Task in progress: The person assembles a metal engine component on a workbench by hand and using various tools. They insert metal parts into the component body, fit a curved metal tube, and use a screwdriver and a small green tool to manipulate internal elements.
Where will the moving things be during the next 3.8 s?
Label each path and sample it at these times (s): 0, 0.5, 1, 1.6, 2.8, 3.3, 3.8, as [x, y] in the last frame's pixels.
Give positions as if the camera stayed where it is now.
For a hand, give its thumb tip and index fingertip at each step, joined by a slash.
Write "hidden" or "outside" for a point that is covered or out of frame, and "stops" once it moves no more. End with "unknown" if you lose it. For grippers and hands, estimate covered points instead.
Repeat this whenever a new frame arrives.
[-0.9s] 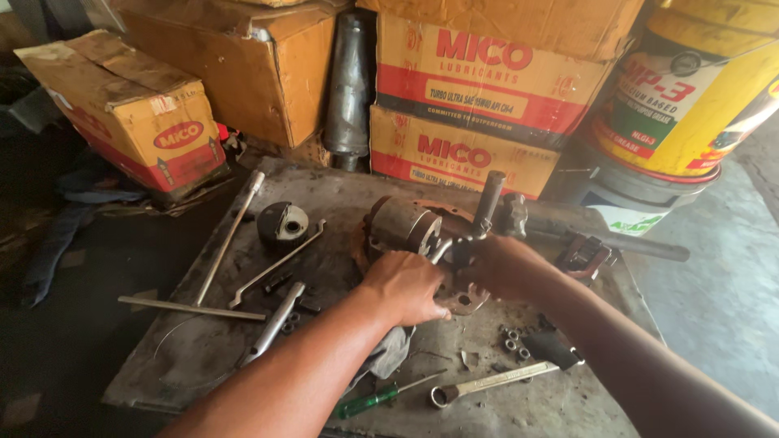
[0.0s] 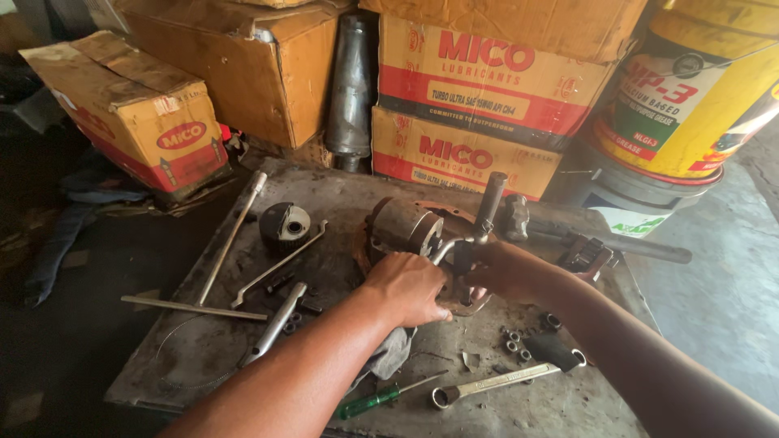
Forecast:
left hand: [447, 323]/[422, 297] [448, 322]/[427, 294] [448, 322]/[423, 296] [445, 322]/[421, 298] [444, 324]/[422, 299] [426, 228]/[411, 231] [406, 253]/[385, 201]
right hand: [465, 280]/[456, 271] [463, 282]/[454, 274] [467, 278]/[458, 272] [465, 281]/[458, 276] [476, 276]/[472, 262] [457, 262]/[456, 263] [441, 269]/[440, 262]

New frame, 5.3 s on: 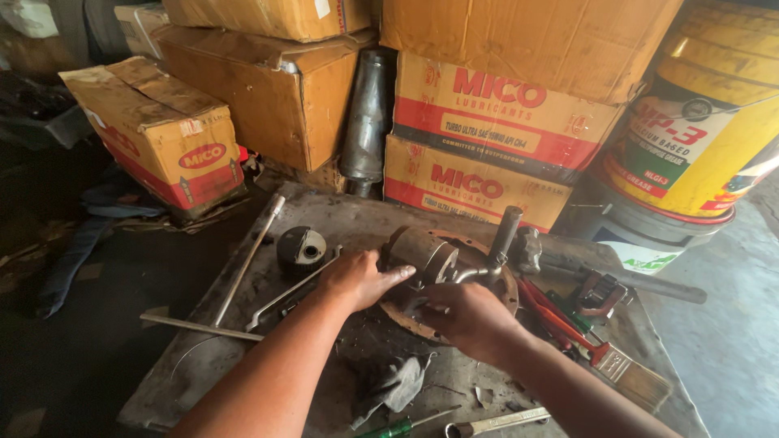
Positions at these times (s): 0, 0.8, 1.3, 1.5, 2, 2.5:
left hand: [414, 273]/[373, 260] [389, 300]/[373, 287] [400, 297]/[382, 226] [402, 300]/[384, 228] [421, 307]/[374, 246] [432, 311]/[396, 230]
right hand: [423, 318]/[414, 304] [419, 309]/[417, 304] [472, 285]/[459, 269] [513, 280]/[506, 279] [502, 260]/[499, 264] [486, 272]/[483, 266]

